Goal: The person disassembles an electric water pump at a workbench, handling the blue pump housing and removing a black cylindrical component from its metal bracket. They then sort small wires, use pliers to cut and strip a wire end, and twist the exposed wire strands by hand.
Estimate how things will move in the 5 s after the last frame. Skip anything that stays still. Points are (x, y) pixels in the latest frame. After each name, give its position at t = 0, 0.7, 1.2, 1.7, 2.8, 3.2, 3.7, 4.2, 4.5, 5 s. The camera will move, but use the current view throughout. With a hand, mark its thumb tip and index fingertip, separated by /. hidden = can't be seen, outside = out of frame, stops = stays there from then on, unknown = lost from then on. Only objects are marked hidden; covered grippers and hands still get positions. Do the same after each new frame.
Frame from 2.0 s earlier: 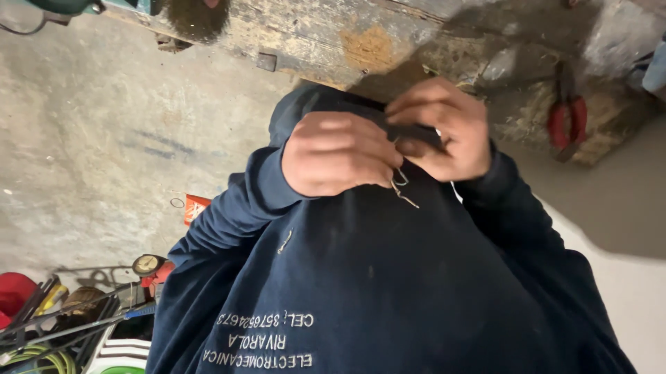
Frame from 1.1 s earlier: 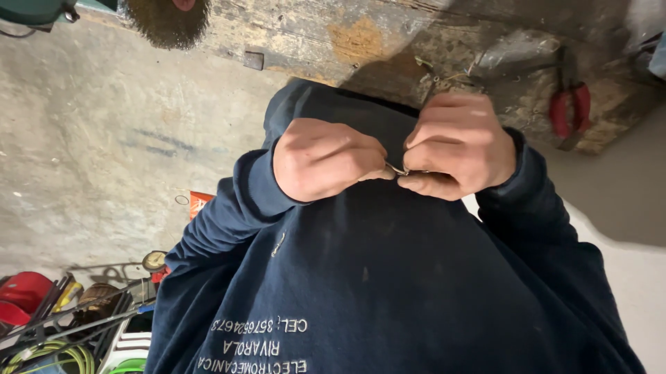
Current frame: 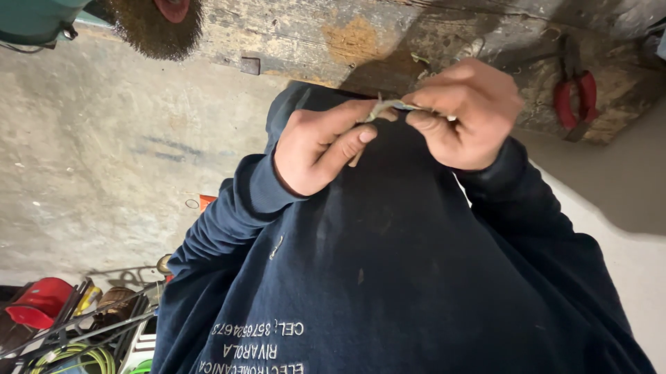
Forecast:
short dark-sheathed cable piece: (389, 105) (369, 122) (378, 142) hidden (321, 14) stops
short cable with coloured cores: (447, 57) (447, 57) (447, 57) (447, 57) (442, 87) (432, 76) (390, 109) (385, 118) (383, 121) (447, 116)
left hand: (370, 133)/(386, 106) (358, 137)/(356, 131) (350, 153)/(345, 154) (298, 75)/(296, 52) (405, 96)/(406, 83) (284, 39)/(325, 44) (379, 120)/(375, 68) (384, 129)/(378, 111) (387, 137)/(374, 115) (359, 84)/(359, 78)
right hand: (404, 119)/(420, 99) (369, 140)/(377, 112) (387, 135)/(410, 130) (461, 64)/(475, 39) (427, 82)/(440, 62) (452, 78)/(453, 69) (401, 112)/(420, 106) (394, 116)/(412, 109) (404, 125)/(424, 116) (390, 154)/(383, 144)

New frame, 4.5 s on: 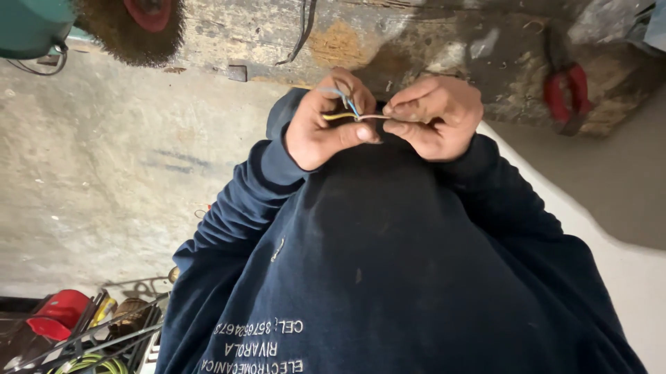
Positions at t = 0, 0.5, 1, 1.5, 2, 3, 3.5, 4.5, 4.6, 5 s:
short cable with coloured cores: (358, 114) (381, 100) (419, 112) (439, 100) (386, 116) (333, 146) (367, 200) (539, 195) (537, 201) (470, 170)
yellow-green wire: hidden hidden hidden hidden hidden hidden hidden (54, 198) (132, 240) hidden
left hand: (371, 134)/(358, 113) (342, 83)/(343, 78) (330, 55)/(328, 43) (308, 118)/(336, 96) (369, 128)/(382, 109) (349, 143)/(339, 137) (312, 165)/(329, 168) (87, 189)/(115, 196) (123, 178)/(144, 182) (439, 59)/(461, 42)
right hand: (389, 121)/(408, 112) (373, 149)/(363, 139) (420, 128)/(435, 125) (520, 69)/(526, 66) (444, 102)/(438, 102) (339, 155)/(340, 134) (425, 192)/(398, 210) (586, 238)/(546, 249) (585, 246)/(549, 235) (537, 198)/(503, 210)

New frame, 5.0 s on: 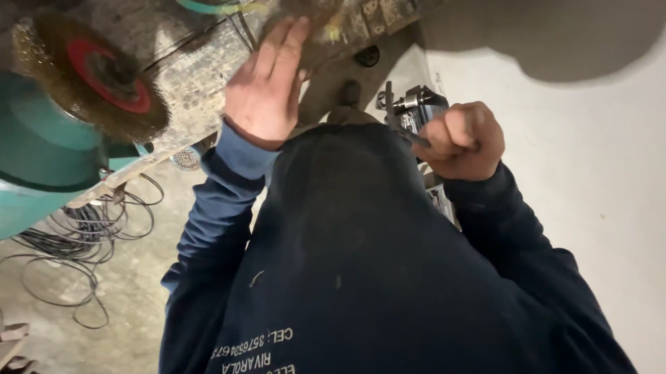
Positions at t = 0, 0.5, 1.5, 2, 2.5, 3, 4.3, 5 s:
short dark-sheathed cable piece: (246, 31) (246, 31) (246, 31) (246, 31) (242, 26) (261, 60) (339, 189) hidden
short cable with coloured cores: (406, 129) (384, 163) hidden hidden (267, 17) stops
left hand: (301, 71)/(304, 49) (380, 198)/(358, 189) (266, 155)/(271, 146) (272, 103)/(268, 79) (230, 25)/(227, 13) (242, 71)/(241, 55) (360, 232)/(334, 215) (234, 262)/(227, 263)
right hand: (485, 111)/(476, 141) (404, 171)/(415, 198) (351, 41)/outside (318, 100)/(326, 89) (303, 57)/(305, 53) (262, 39)/(271, 52) (403, 197)/(415, 218) (553, 127)/(530, 159)

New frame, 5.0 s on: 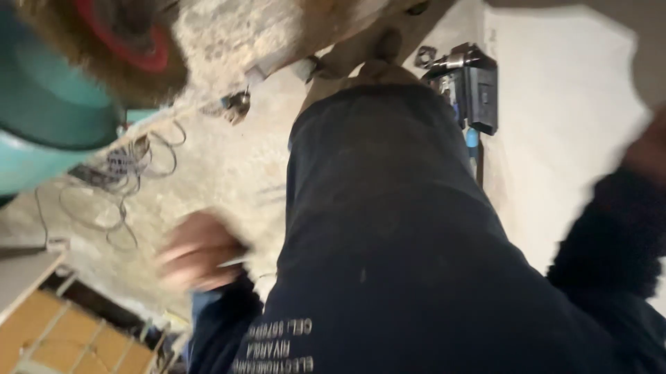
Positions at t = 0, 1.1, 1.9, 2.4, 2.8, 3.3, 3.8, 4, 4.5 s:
short dark-sheathed cable piece: hidden (304, 183) (326, 160) (362, 82) (364, 127) (406, 167) (383, 40) (376, 5) (463, 24)
thin green-yellow wire: (231, 262) (300, 23) stops
blue and brown wire pair: hidden hidden hidden (321, 156) (306, 177) (312, 229) (244, 216) (289, 172) (290, 9)
left hand: (251, 266)/(244, 264) (282, 191)/(277, 187) (309, 177)/(288, 181) (317, 185)/(294, 187) (272, 198)/(266, 199) (262, 282)/(274, 272) (173, 259)/(219, 252) (197, 182)/(236, 196) (371, 38)/(359, 16)
right hand: (620, 150)/(582, 180) (308, 184)/(308, 186) (323, 109)/(322, 127) (401, 5)/(376, 18) (418, 44)/(373, 50) (437, 147)/(412, 177) outside (356, 17)/(363, 2) outside

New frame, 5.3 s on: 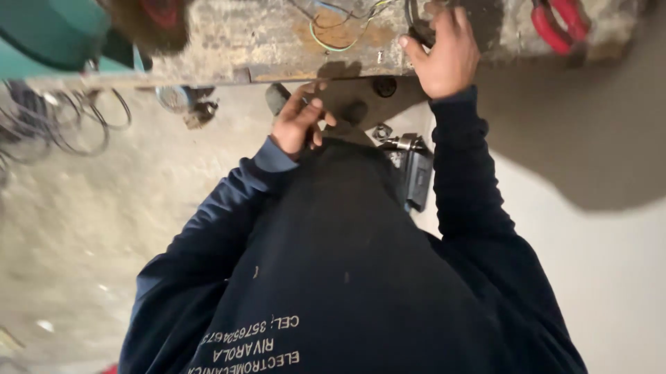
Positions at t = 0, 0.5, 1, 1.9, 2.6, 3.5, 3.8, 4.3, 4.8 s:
short dark-sheathed cable piece: (413, 23) (287, 130) (350, 198) hidden hidden hidden hidden hidden hidden
yellow-green wire: (377, 8) (377, 8) (377, 8) (377, 8) (377, 8) (377, 8) (377, 8) outside (324, 22)
left hand: (315, 102)/(322, 86) (263, 119)/(284, 87) (351, 197)/(366, 180) (361, 223)/(360, 222) (286, 212)/(287, 211) (301, 61)/(311, 28) (296, 58)/(300, 40) (294, 37)/(294, 17) (313, 24)/(318, 4)
right hand: (406, 38)/(434, 24) (307, 146)/(314, 131) (397, 174)/(395, 162) (450, 186)/(449, 177) (427, 150)/(431, 141) (405, 138)/(404, 129) (409, 122)/(407, 110) outside (336, 39)/(343, 22)

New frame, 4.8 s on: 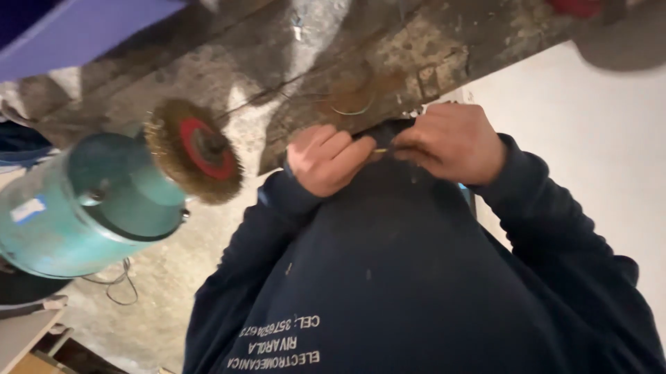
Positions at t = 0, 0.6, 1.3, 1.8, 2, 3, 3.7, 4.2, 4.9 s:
yellow-green wire: (381, 152) (391, 166) (382, 191) (383, 182) (374, 208) (337, 186) (352, 201) (337, 170) hidden
left hand: (368, 153)/(370, 140) (340, 166)/(366, 132) (384, 193)/(385, 184) (394, 187)/(399, 176) (383, 200)/(399, 188) (315, 187)/(316, 188) (369, 198)/(379, 190) (345, 177)/(361, 171) (344, 194)/(359, 195)
right hand: (398, 155)/(401, 141) (421, 177)/(416, 170) (421, 203)/(410, 186) (425, 206)/(414, 190) (420, 225)/(408, 215) (403, 218)/(404, 205) (362, 189)/(366, 185) (377, 188)/(358, 178) (357, 201)/(355, 197)

